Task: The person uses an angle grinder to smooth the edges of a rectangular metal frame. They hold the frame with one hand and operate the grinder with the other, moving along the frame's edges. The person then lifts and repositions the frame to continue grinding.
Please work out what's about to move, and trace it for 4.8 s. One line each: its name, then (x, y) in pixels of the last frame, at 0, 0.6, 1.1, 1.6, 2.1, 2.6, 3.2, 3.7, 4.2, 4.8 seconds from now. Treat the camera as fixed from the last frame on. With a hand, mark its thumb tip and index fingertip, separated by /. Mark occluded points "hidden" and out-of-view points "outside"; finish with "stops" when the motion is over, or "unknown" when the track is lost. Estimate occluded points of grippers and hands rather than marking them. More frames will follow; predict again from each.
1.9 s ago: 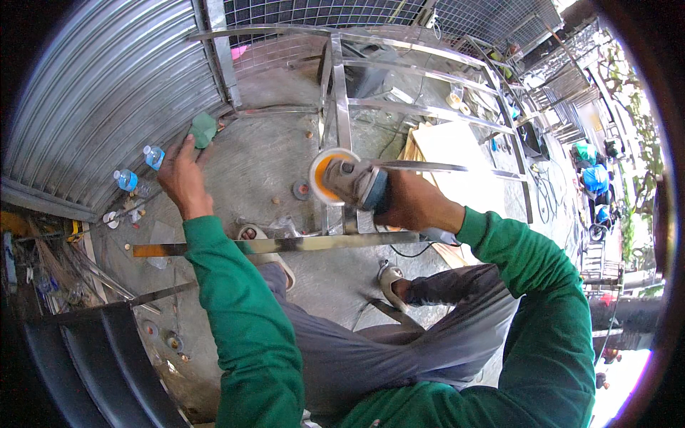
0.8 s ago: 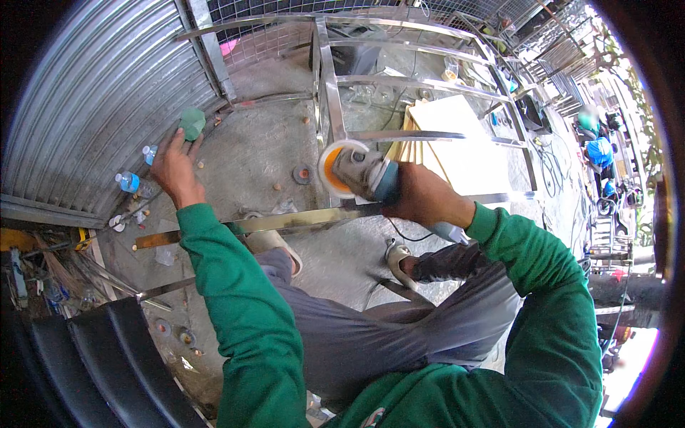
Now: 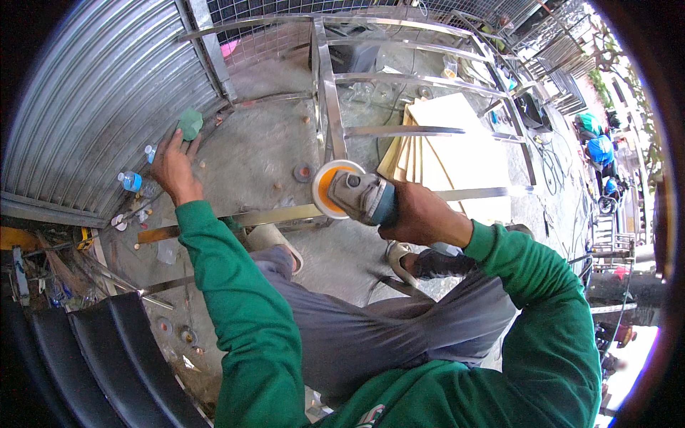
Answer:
angle grinder with orange disc: (380, 201) (368, 220) (380, 193) (380, 200) (383, 121) (372, 88) (371, 99) (367, 78) (362, 78) (370, 80)
green polishing compound block: (189, 124) (185, 127) (181, 131) (175, 135) (186, 131) (196, 120) stops
left hand: (177, 132)/(177, 126) (173, 136)/(173, 130) (168, 141)/(168, 137) (162, 145)/(164, 140) (172, 138)/(176, 136) (181, 128)/(186, 126) stops
right hand: (387, 228)/(388, 202) (380, 248)/(377, 219) (380, 226)/(388, 201) (382, 231)/(387, 208) (374, 139)/(380, 125) (354, 93)/(365, 89) (354, 106)/(361, 99) (347, 81)/(354, 75) (341, 82)/(347, 72) (348, 83)/(355, 74)

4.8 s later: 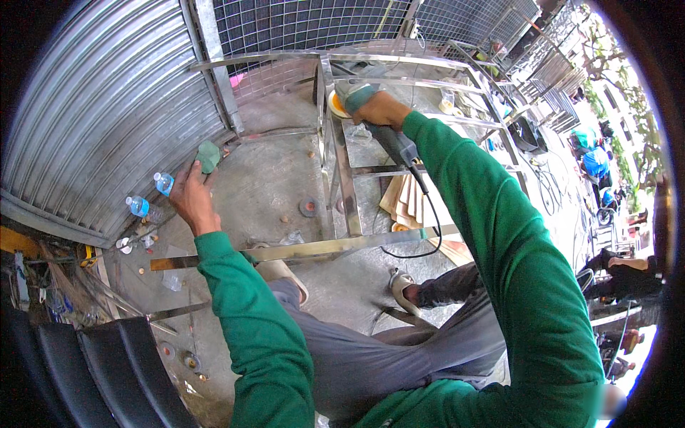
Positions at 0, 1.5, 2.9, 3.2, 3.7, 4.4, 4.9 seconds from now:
angle grinder with orange disc: (375, 120) (378, 123) (418, 129) (443, 131) (479, 137) (512, 143) (497, 143)
green polishing compound block: (208, 156) (200, 164) (212, 161) (216, 160) (218, 152) (226, 147) (223, 147)
left hand: (196, 164)/(198, 160) (188, 171)/(189, 165) (203, 168)/(204, 165) (202, 163)/(206, 161) (209, 156)/(209, 156) (213, 149)/(213, 147) (212, 151)/(212, 150)
right hand: (354, 123)/(360, 113) (354, 123)/(361, 113) (397, 123)/(408, 120) (423, 125)/(428, 122) (463, 128)/(466, 129) (498, 132)/(503, 134) (484, 132)/(485, 136)

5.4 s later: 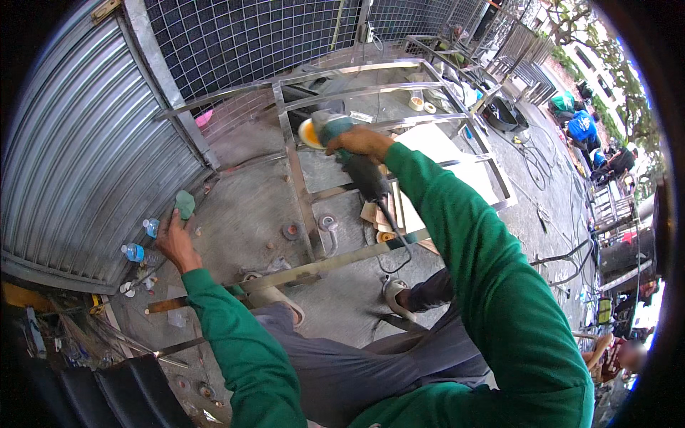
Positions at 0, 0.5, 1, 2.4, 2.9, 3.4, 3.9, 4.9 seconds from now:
angle grinder with orange disc: (348, 152) (348, 150) (449, 134) (498, 145) (504, 157) (478, 133) (397, 131) (349, 214)
green polishing compound block: (184, 203) (180, 209) (191, 199) (194, 194) (191, 197) (200, 192) (192, 199) (142, 240)
left hand: (173, 212)/(175, 207) (169, 216)/(171, 212) (180, 203)/(183, 200) (182, 200)/(185, 197) (180, 203)/(181, 199) (189, 198)/(189, 196) (180, 205)/(182, 203) (141, 247)/(134, 245)
right hand: (329, 152)/(337, 146) (324, 158)/(336, 146) (431, 133)/(435, 134) (483, 137)/(486, 142) (493, 144)/(491, 148) (466, 127)/(467, 130) (376, 133)/(386, 125) (353, 241)/(353, 217)

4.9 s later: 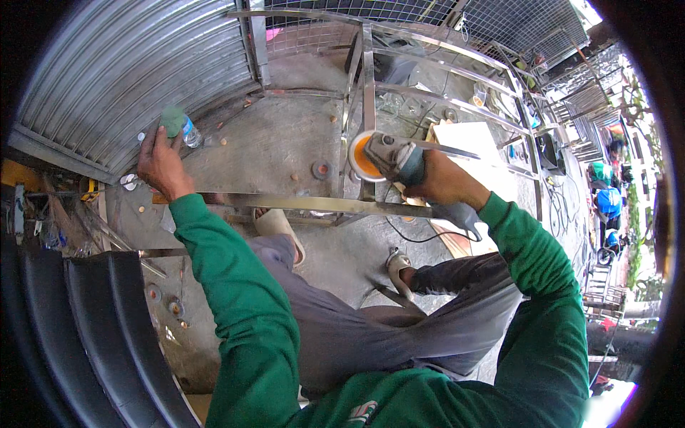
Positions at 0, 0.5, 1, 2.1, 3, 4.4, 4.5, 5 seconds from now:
angle grinder with orange disc: (409, 168) (401, 217) (427, 214) (322, 203) (182, 193) (546, 227) (554, 232) (564, 254)
green polishing compound block: (172, 121) (146, 138) (135, 154) (85, 196) (85, 192) (460, 220) (467, 253) hidden
left hand: (169, 127)/(161, 125) (143, 144)/(138, 142) (132, 161)/(126, 157) (81, 212)/(76, 202) (81, 207)/(76, 199) (462, 193)/(469, 198) (486, 235)/(481, 239) (514, 258)/(501, 262)
right hand: (405, 194)/(410, 173) (403, 246)/(401, 220) (430, 242)/(433, 216) (342, 232)/(333, 196) (207, 199)/(208, 188) (531, 220)/(525, 212) (543, 225)/(537, 218) (557, 247)/(554, 236)

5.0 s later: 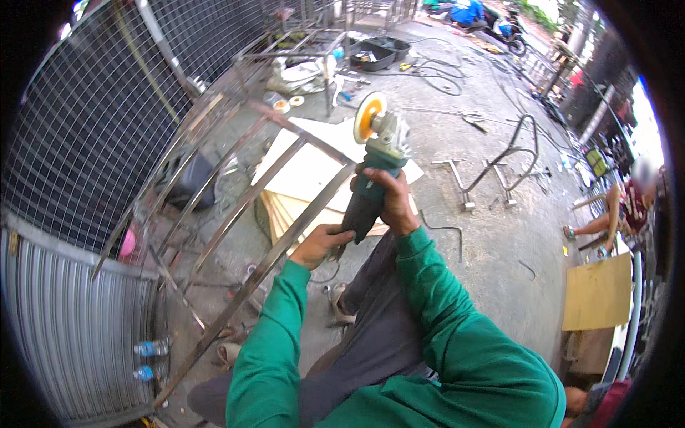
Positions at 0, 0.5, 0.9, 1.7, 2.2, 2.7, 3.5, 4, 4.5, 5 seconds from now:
angle grinder with orange disc: (377, 171) (393, 173) (396, 168) (385, 193) (367, 188) (372, 193) (368, 187) stops
green polishing compound block: hidden hidden hidden hidden hidden hidden (333, 245) (340, 207) (339, 198) (339, 198)
left hand: (354, 230)/(354, 242) (367, 233)/(363, 221) (380, 227)/(363, 211) (316, 289)/(309, 294) (313, 302)/(312, 308) (312, 304)/(309, 309) (321, 244)/(328, 243) (309, 260)/(313, 264) (285, 328)/(287, 339) (252, 336)/(233, 336)
right hand: (369, 172)/(365, 159) (396, 170)/(378, 156) (386, 170)/(385, 168) (378, 193)/(377, 198) (363, 187)/(360, 194) (364, 220)/(380, 210) (342, 254)/(340, 231) (342, 216)/(342, 207) (351, 211)/(351, 202) (308, 255)/(297, 263)

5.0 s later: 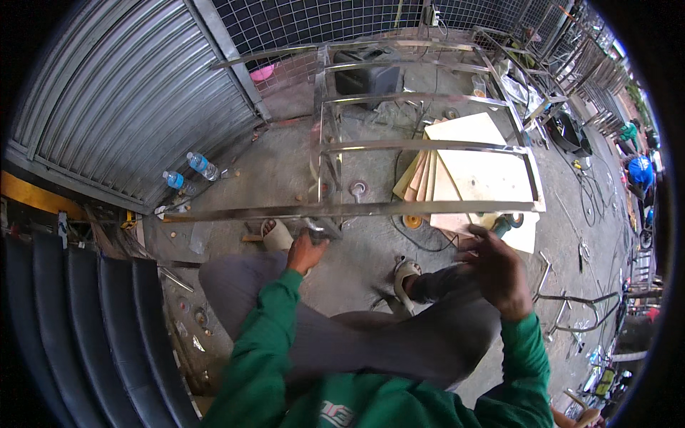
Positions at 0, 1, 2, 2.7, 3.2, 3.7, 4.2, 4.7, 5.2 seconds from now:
stainless steel frame: (401, 144) (402, 130) (410, 122) (390, 116) (397, 116) (389, 114) (394, 122) (390, 121) (387, 121)
U-shaped chrome tube bracket: (324, 220) (324, 220) (338, 223) (368, 277) (353, 310) (345, 310) (355, 294) hidden hidden
left hand: (327, 240)/(305, 224) (324, 262)/(322, 261) (318, 237)/(321, 233) (341, 263)/(345, 262) (337, 288)/(335, 291) (346, 329)/(340, 326) (327, 245)/(318, 236) (333, 278)/(297, 253) (302, 279)/(281, 257)
right hand: (496, 240)/(471, 235) (442, 166)/(423, 166) (476, 137)/(447, 126) (467, 141)/(432, 128) (452, 142)/(421, 136) (449, 141)/(423, 134) (433, 158)/(410, 157) (462, 158)/(427, 143) (555, 169)/(507, 126)

